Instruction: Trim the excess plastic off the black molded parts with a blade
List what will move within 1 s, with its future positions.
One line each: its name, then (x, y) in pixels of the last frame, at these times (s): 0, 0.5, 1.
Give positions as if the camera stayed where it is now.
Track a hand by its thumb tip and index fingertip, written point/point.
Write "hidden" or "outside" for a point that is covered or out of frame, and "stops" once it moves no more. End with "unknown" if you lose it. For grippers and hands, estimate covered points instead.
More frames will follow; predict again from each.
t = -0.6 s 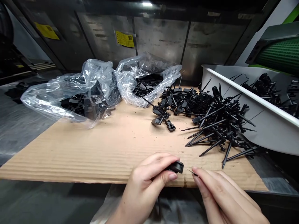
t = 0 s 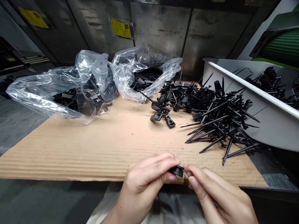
craft knife with white handle: (187, 173) (188, 185) hidden
black hooked plastic part: (177, 170) (179, 179) (177, 176)
left hand: (172, 173)/(184, 164) (172, 177)/(187, 173) (167, 176)/(183, 176)
right hand: (194, 183)/(186, 172) (191, 193)/(179, 194) unknown

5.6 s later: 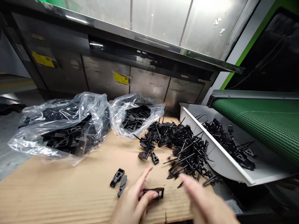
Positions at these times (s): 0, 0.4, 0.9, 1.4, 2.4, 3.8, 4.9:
craft knife with white handle: hidden (180, 205) (164, 200) (164, 201) (163, 201) (201, 210) (197, 204)
left hand: (153, 188)/(153, 170) (151, 196)/(156, 196) (152, 198)/(157, 199) (152, 200)/(158, 196) (152, 200)/(157, 197) (149, 185)/(148, 198) (148, 185)/(147, 198)

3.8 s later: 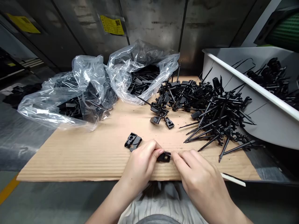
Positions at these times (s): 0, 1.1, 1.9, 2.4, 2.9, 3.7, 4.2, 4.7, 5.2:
craft knife with white handle: (227, 177) (222, 172) (227, 178) (183, 146) (170, 182) (173, 160) (182, 167) (174, 172) (175, 169)
black slotted plastic part: (164, 157) (164, 156) (164, 157) (162, 155) (167, 154) (165, 154) (166, 162) (165, 168) (166, 164)
left hand: (160, 148)/(160, 158) (159, 148)/(160, 158) (159, 150)/(160, 160) (157, 149)/(159, 160) (170, 151)/(172, 145) (161, 156)/(168, 156) (164, 158)/(169, 170) (163, 163)/(164, 181) (163, 162)/(169, 168)
right hand: (185, 162)/(172, 154) (182, 166)/(171, 156) (185, 167)/(173, 156) (191, 158)/(177, 148) (174, 177)/(166, 166) (176, 168)/(167, 161) (186, 170)/(177, 171) (177, 176)/(167, 177) (179, 175)/(171, 172)

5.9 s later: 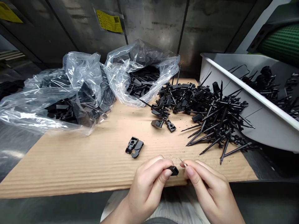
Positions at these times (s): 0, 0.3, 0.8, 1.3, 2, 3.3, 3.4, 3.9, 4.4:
craft knife with white handle: (185, 164) (190, 168) (181, 167) (185, 171) (188, 166) (178, 169) (180, 167) (178, 168) (178, 172)
black slotted plastic part: (172, 170) (172, 166) (171, 165) (168, 161) (166, 163) (167, 165) stops
left hand: (169, 172)/(175, 179) (169, 165)/(180, 163) (169, 167)/(179, 162) (167, 165)/(177, 154) (168, 164)/(174, 159) (167, 167)/(177, 163) stops
right hand: (188, 169)/(180, 171) (191, 177)/(181, 166) (184, 169)/(178, 177) (189, 177)/(182, 172) (192, 172)/(181, 158) (183, 172)/(180, 184) (184, 170)/(181, 182) (181, 170)/(180, 184) (176, 172)/(177, 192)

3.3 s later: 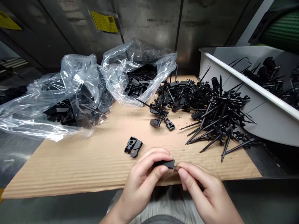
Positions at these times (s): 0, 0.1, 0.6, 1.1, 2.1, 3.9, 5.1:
craft knife with white handle: (177, 167) (178, 165) (177, 166) (176, 171) (188, 162) hidden (190, 153)
black hooked plastic part: (136, 149) (136, 149) (136, 149) (136, 149) (136, 149) (182, 170) (177, 167)
left hand: (165, 166)/(175, 162) (165, 166)/(175, 163) (164, 167)/(175, 164) (163, 166)/(173, 163) (166, 157)/(170, 167) (178, 175)/(184, 171) (174, 168)/(179, 158)
right hand: (181, 171)/(179, 183) (182, 169)/(180, 181) (180, 169)/(179, 183) (175, 171)/(176, 191) (189, 167)/(180, 149) unknown

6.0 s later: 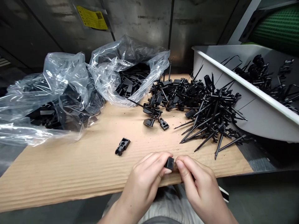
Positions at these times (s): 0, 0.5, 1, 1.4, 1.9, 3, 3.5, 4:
craft knife with white handle: (223, 194) (191, 171) (183, 172) (179, 166) (176, 168) hidden (179, 170) (180, 172)
black hooked plastic part: (169, 164) (173, 169) (168, 164) (166, 164) (167, 168) (169, 169) stops
left hand: (166, 166)/(175, 160) (171, 173)/(180, 165) (169, 179)/(172, 173) (165, 169)/(174, 160) (163, 173)/(174, 163) (163, 171)/(176, 165) (157, 173)/(172, 167) (158, 177)/(174, 168)
right hand: (179, 164)/(174, 173) (178, 166)/(178, 166) (189, 177)/(176, 168) (186, 175)/(178, 167) (181, 173)/(175, 179) (178, 187)/(175, 206) (183, 177)/(176, 176) (182, 173)/(192, 196)

